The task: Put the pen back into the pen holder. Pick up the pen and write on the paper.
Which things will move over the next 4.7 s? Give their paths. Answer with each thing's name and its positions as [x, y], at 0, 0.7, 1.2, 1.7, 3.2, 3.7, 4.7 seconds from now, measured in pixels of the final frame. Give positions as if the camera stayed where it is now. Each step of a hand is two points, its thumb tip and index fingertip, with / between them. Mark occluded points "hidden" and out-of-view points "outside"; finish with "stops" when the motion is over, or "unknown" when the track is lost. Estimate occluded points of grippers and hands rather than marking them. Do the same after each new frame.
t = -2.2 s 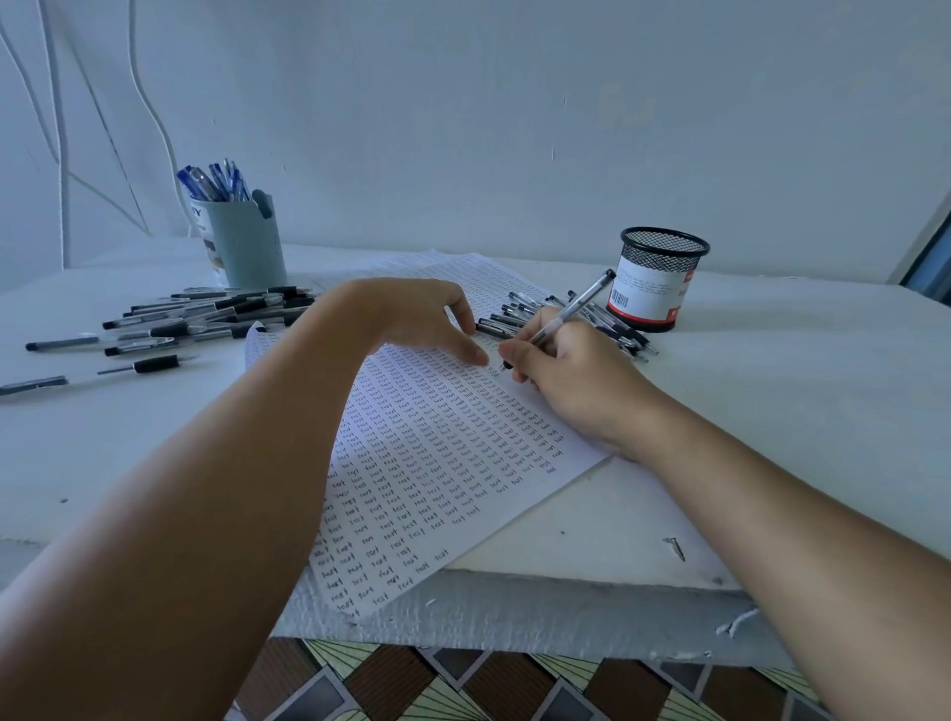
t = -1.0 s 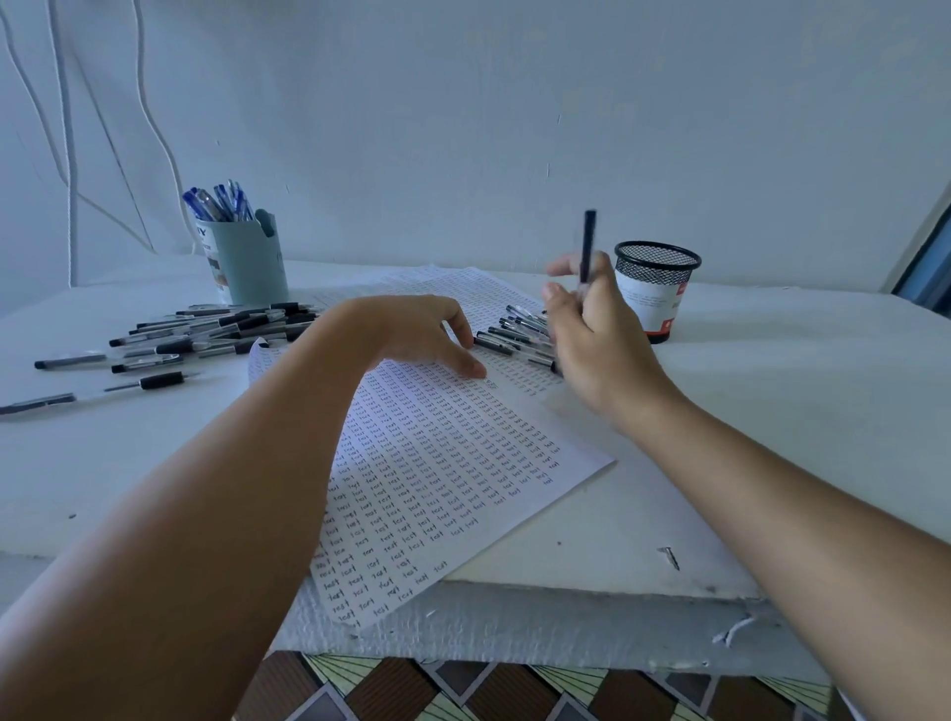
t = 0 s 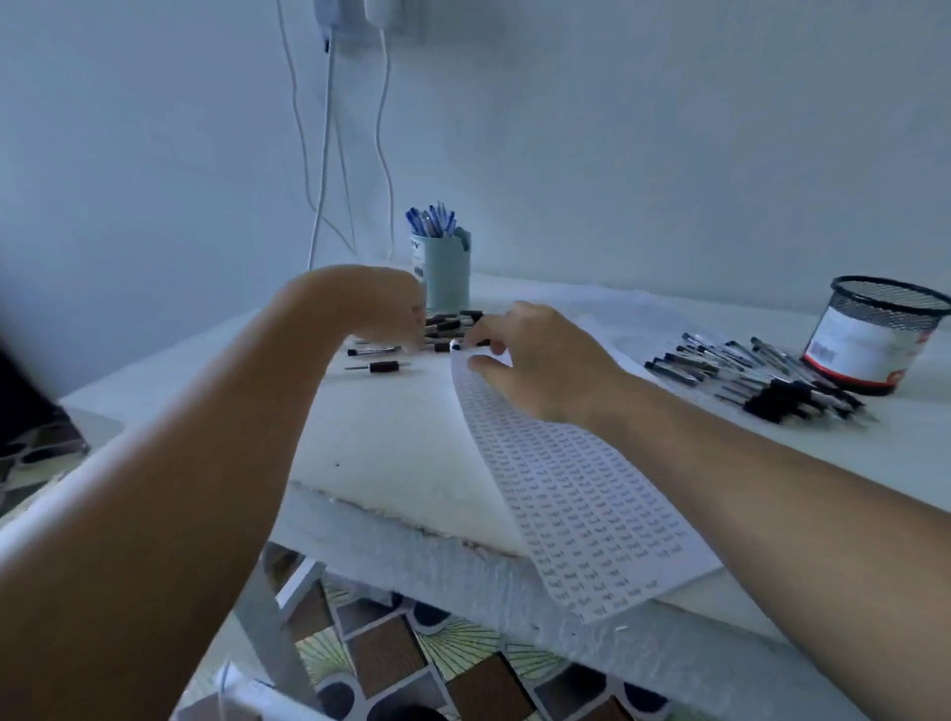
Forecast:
clear pen with black grip: [349, 369] [452, 326] [613, 339] [782, 353] [773, 381] stops
left hand: [412, 344]/[408, 338] [493, 305]/[493, 307] [623, 371]/[601, 367] [655, 407]/[629, 359] [666, 405]/[625, 360] stops
right hand: [473, 353]/[466, 341] [467, 327]/[460, 311] [743, 277]/[736, 330] [838, 312]/[742, 338] [691, 383]/[698, 404] stops

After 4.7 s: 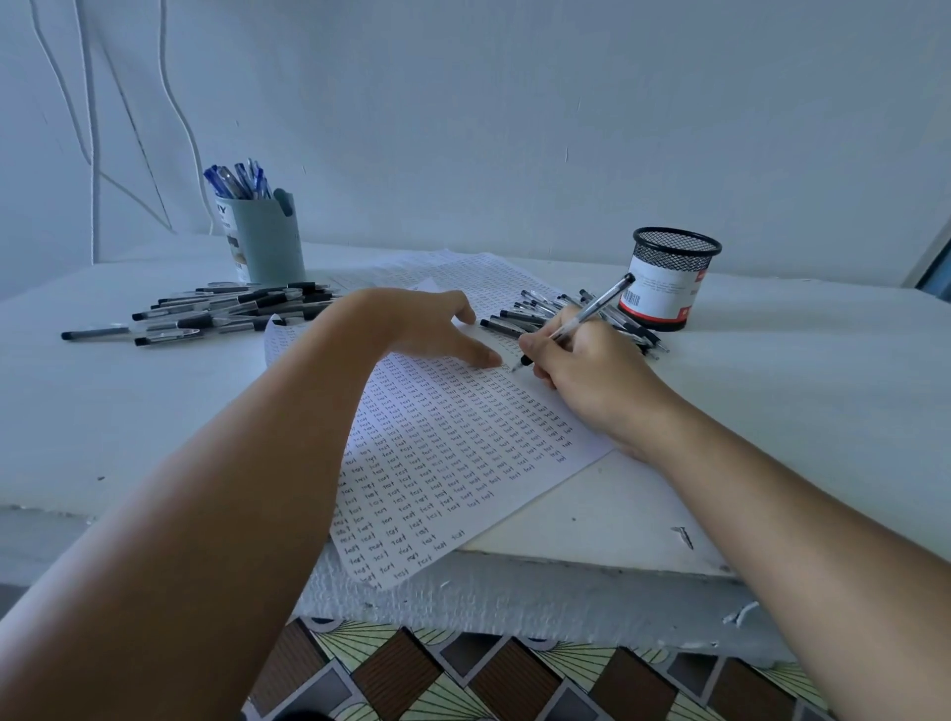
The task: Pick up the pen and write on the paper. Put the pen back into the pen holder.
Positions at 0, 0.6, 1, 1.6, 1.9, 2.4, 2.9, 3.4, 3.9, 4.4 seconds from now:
clear pen with black grip: [576, 320] [551, 258] [539, 301] hidden hidden hidden hidden hidden hidden hidden
clear pen with black grip: hidden hidden hidden hidden [244, 297] [279, 230] [536, 228] [580, 283] [565, 314] [578, 322]
left hand: [503, 360]/[472, 320] [499, 358]/[472, 320] [499, 358]/[473, 322] [256, 295]/[269, 293] [241, 304]/[251, 291] [277, 229]/[287, 231] [441, 256]/[444, 267] [494, 382]/[468, 329] [477, 382]/[455, 322] [488, 345]/[464, 336]
right hand: [520, 331]/[529, 351] [550, 260]/[535, 239] [547, 286]/[541, 306] [340, 335]/[342, 318] [304, 342]/[314, 323] [335, 319]/[323, 268] [519, 214]/[516, 240] [575, 201]/[550, 237] [529, 305]/[524, 318] [513, 346]/[521, 348]

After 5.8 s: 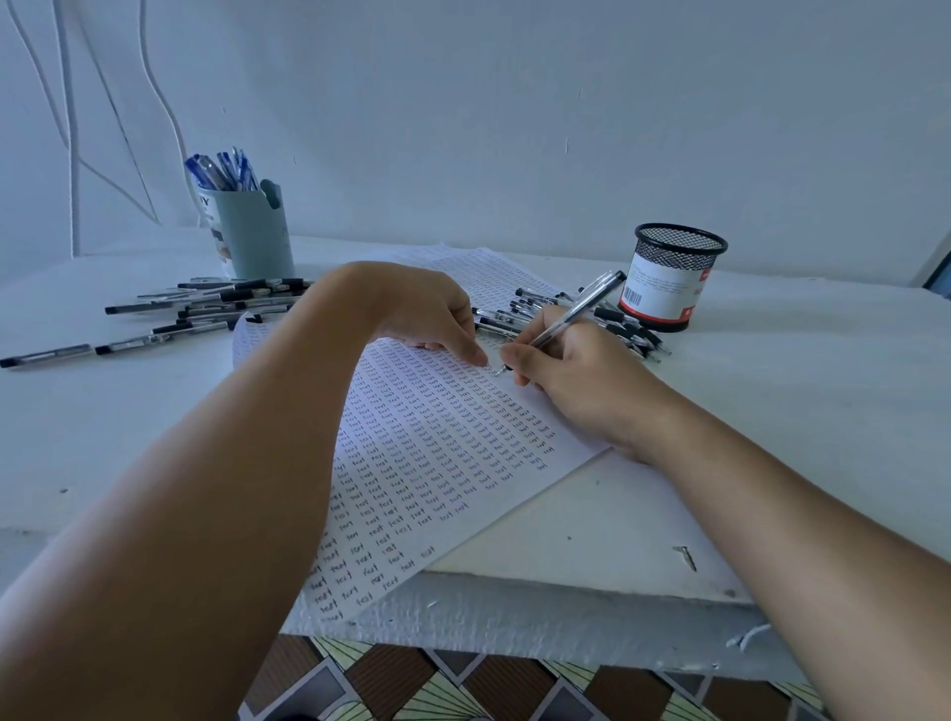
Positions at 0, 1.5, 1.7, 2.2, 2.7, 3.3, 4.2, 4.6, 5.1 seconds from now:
clear pen with black grip: [562, 323] [575, 315] [609, 281] [533, 304] hidden hidden hidden hidden hidden
clear pen with black grip: hidden hidden hidden hidden hidden [163, 330] [159, 258] [326, 206] hidden
left hand: [485, 366]/[461, 350] [485, 369]/[461, 351] [487, 368]/[460, 351] [490, 365]/[464, 347] [416, 308]/[407, 298] [151, 341]/[157, 325] [133, 236]/[135, 243] [352, 210]/[329, 209] [488, 379]/[475, 331]
right hand: [502, 344]/[513, 360] [512, 331]/[523, 350] [567, 263]/[545, 313] [516, 298]/[501, 284] [474, 306]/[464, 280] [223, 324]/[221, 308] [224, 325]/[238, 269] [353, 224]/[350, 228] [558, 156]/[557, 247]

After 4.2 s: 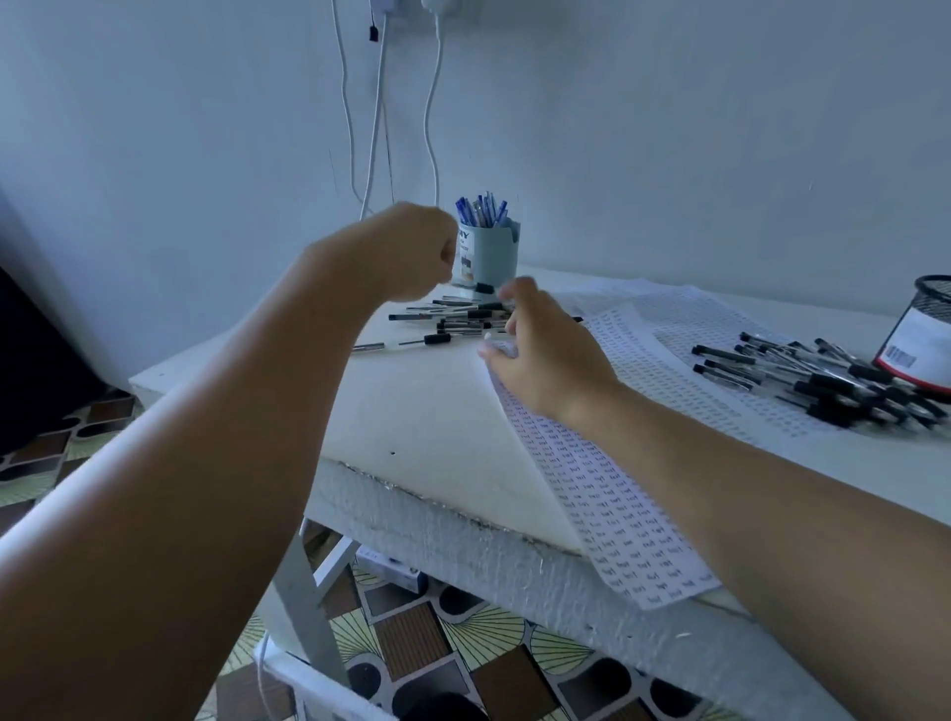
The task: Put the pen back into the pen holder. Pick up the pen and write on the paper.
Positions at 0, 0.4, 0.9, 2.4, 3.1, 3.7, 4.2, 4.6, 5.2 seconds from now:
clear pen with black grip: [450, 282] [600, 249] hidden [843, 380] [845, 378] [844, 378] [847, 377] [931, 335] [785, 367]
left hand: [438, 265]/[437, 270] [628, 254]/[599, 251] [735, 425]/[710, 374] [731, 415]/[697, 387] stops
right hand: [487, 340]/[502, 295] [623, 266]/[613, 269] [884, 212]/[857, 302] [764, 385]/[776, 406] [765, 384]/[773, 406] [768, 381]/[775, 406] [771, 380]/[779, 402] [865, 326]/[852, 334] [753, 359]/[766, 351]

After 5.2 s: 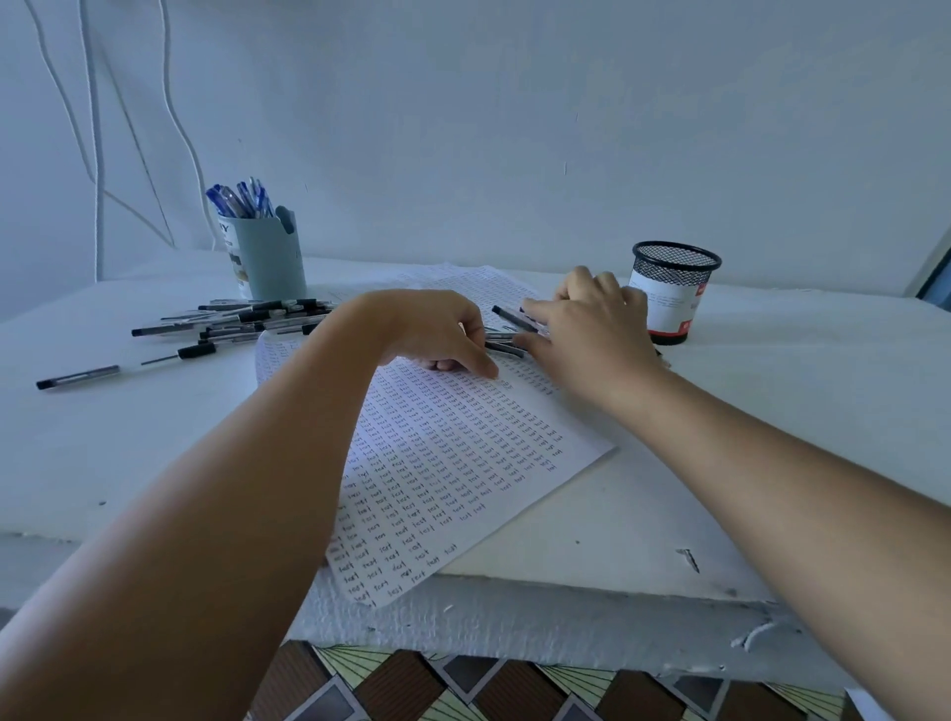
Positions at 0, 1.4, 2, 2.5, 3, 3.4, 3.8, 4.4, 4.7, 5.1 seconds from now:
clear pen with black grip: [126, 367] [247, 310] [532, 396] [586, 285] [559, 323] [591, 356] [585, 341] stops
left hand: [496, 379]/[474, 360] [300, 286]/[306, 280] [502, 374]/[483, 354] [495, 353]/[476, 316] [479, 368]/[461, 352] [511, 376]/[478, 360] [508, 387]/[483, 364] stops
right hand: [516, 329]/[530, 320] [275, 319]/[280, 273] [526, 213]/[558, 274] [548, 243]/[538, 268] [531, 312]/[504, 328] [528, 368]/[533, 370] [525, 357]/[533, 368] [523, 359]/[531, 376] stops

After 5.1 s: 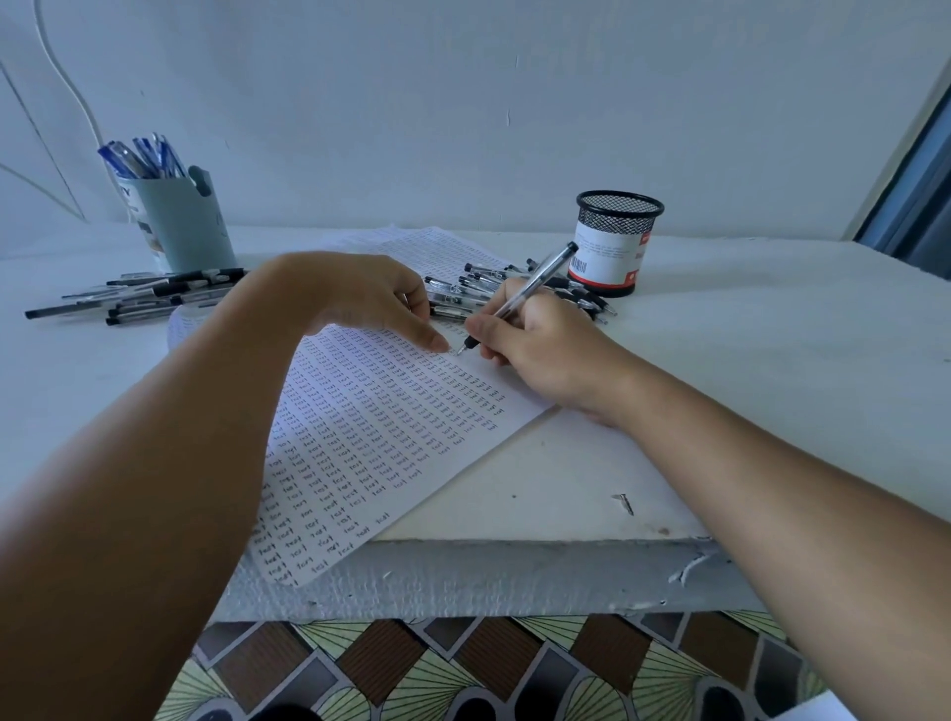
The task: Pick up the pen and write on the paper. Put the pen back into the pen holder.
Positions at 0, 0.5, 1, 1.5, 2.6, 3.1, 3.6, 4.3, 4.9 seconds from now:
clear pen with black grip: [522, 296] [522, 294] [564, 267] [487, 242] hidden hidden hidden hidden hidden
clear pen with black grip: hidden hidden hidden hidden hidden [165, 291] [189, 204] [483, 231] [509, 264]
left hand: [449, 350]/[420, 332] [449, 349]/[420, 331] [447, 348]/[418, 331] [439, 321]/[415, 318] [143, 283]/[172, 276] [156, 292]/[178, 286] [191, 152]/[183, 141] [420, 307]/[398, 304] [397, 338]/[373, 297]
right hand: [464, 317]/[475, 334] [466, 313]/[475, 331] [498, 267]/[507, 289] [472, 231]/[456, 192] [222, 315]/[224, 304] [218, 324]/[226, 308] [255, 290]/[193, 225] [475, 175]/[483, 240] [526, 206]/[467, 260]

